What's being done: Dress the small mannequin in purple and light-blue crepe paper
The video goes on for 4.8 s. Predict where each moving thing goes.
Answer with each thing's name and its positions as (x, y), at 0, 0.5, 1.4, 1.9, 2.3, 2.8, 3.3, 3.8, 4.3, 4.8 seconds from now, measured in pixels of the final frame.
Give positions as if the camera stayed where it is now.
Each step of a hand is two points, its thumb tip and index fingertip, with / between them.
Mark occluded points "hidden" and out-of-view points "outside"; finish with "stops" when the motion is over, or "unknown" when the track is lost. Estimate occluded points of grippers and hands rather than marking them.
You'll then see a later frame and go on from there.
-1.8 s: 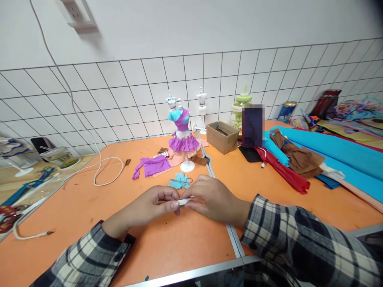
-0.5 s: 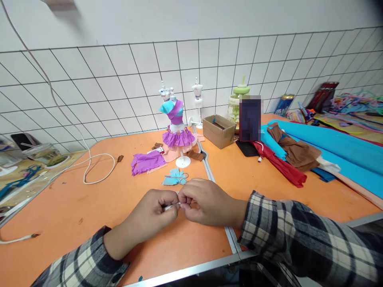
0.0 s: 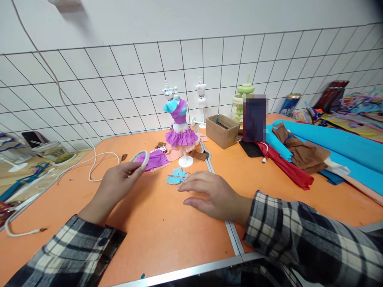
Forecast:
white tape roll: (139, 162) (146, 170) stops
short white tape strip: (183, 182) (185, 182) (187, 175) (186, 175) (181, 171) (183, 174) (188, 182) (191, 183) (190, 182) (187, 184)
left hand: (147, 168)/(147, 170) (156, 172)/(154, 167) (189, 174)/(193, 183) (185, 176)/(191, 183) (180, 173)/(183, 183) (179, 174)/(178, 185) (186, 183)/(185, 194) (189, 183)/(188, 195) (187, 178)/(186, 165) (198, 185)/(194, 181)
right hand: (185, 204)/(179, 196) (190, 197)/(179, 191) (202, 178)/(189, 177) (202, 179)/(187, 177) (195, 185)/(182, 172) (197, 180)/(187, 176) (197, 185)/(193, 177) (196, 184)/(193, 186) (199, 179)/(197, 180) (198, 181)/(195, 182)

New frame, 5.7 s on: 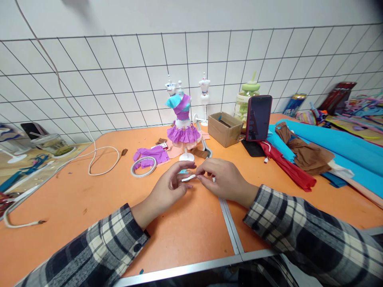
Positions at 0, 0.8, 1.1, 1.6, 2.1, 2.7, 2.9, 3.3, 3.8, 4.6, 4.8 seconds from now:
short white tape strip: (189, 178) (194, 189) (189, 186) (193, 175) (199, 180) (196, 175) (200, 168) (196, 176) (193, 173) (185, 176) (199, 158)
left hand: (196, 187)/(197, 167) (196, 185)/(196, 187) (193, 181)/(189, 184) (189, 178)/(188, 180) (193, 181)/(195, 167) (196, 179)/(191, 178) (191, 178)/(193, 173) (195, 181)/(197, 184) (192, 175)/(198, 184) (188, 171)/(190, 171) (185, 170)/(188, 170)
right hand: (201, 176)/(198, 176) (200, 179)/(198, 182) (199, 182)/(197, 182) (198, 173)/(200, 180) (198, 167)/(204, 179) (200, 169)/(205, 178) (204, 161)/(208, 171) (197, 172)/(202, 180) (198, 170)/(205, 179) (186, 183)/(186, 176) (186, 180)/(186, 179)

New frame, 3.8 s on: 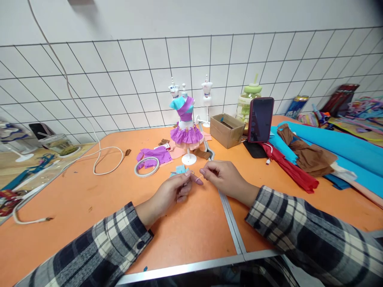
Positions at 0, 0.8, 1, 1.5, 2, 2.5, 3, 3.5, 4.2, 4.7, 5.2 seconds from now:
short white tape strip: (196, 173) (189, 176) (201, 158) (230, 119) hidden hidden hidden hidden hidden hidden hidden
small light-blue crepe paper piece: hidden hidden hidden hidden hidden (175, 177) (180, 177) (204, 173) (201, 191) (197, 189) (200, 184)
left hand: (195, 175)/(201, 184) (191, 171)/(193, 171) (189, 170)/(191, 170) (188, 169)/(182, 151) (176, 166)/(166, 144) (166, 160)/(147, 138) (165, 157)/(149, 138) (188, 170)/(179, 146) (196, 194)/(202, 164) (203, 192)/(201, 175) (196, 193)/(203, 174)
right hand: (201, 170)/(207, 179) (189, 183)/(189, 176) (189, 180)/(189, 179) (234, 121)/(231, 119) (207, 154)/(204, 151) (179, 182)/(177, 176) (192, 176)/(191, 177) (207, 170)/(205, 172) (206, 185)/(201, 190) (205, 190)/(203, 194) (208, 186)/(207, 187)

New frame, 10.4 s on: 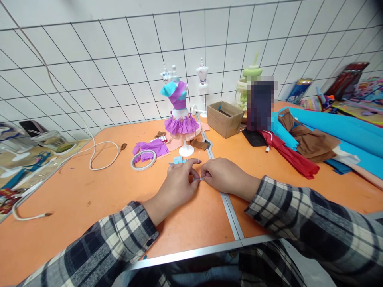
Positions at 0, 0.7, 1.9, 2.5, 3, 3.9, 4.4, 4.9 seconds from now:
small light-blue crepe paper piece: (200, 179) (197, 178) (194, 177) (196, 181) (191, 168) (192, 170) (191, 180) (191, 187)
left hand: (195, 179)/(201, 164) (197, 180)/(199, 159) (194, 177)/(194, 155) (198, 180)/(199, 156) (194, 167)/(183, 154) (192, 167)/(188, 155) (194, 170)/(184, 157) (195, 176)/(186, 162)
right hand: (205, 176)/(205, 179) (204, 176)/(203, 177) (203, 161)/(197, 157) (200, 153)/(197, 152) (189, 173)/(192, 166) (193, 171)/(195, 170) (196, 173)/(187, 170) (192, 177)/(191, 179)

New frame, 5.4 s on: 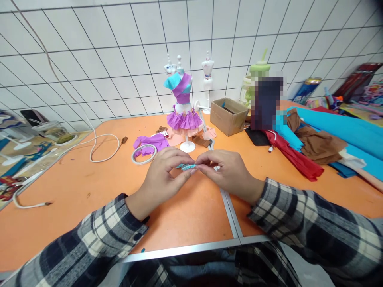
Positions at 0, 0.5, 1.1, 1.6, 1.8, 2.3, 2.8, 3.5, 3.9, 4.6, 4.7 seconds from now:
small light-blue crepe paper piece: (189, 167) (187, 161) (197, 181) (187, 175) (185, 170) (189, 162) (192, 163) (195, 168) (194, 175) (193, 170) (194, 170)
left hand: (197, 168)/(196, 167) (191, 161)/(190, 163) (190, 181)/(196, 182) (189, 178)/(192, 179) (191, 171)/(190, 175) (186, 166)/(188, 166) (191, 164)/(193, 167) (194, 168)/(194, 172) (196, 176)/(195, 181) (196, 165)/(195, 169) (196, 168)/(196, 170)
right hand: (197, 166)/(196, 167) (194, 165)/(193, 161) (195, 179)/(197, 178) (196, 175)/(197, 175) (196, 178)/(197, 179) (195, 162)/(192, 168) (195, 167)/(197, 168) (195, 169)/(196, 165) (196, 172)/(193, 172) (200, 165)/(197, 166) (200, 166)/(198, 167)

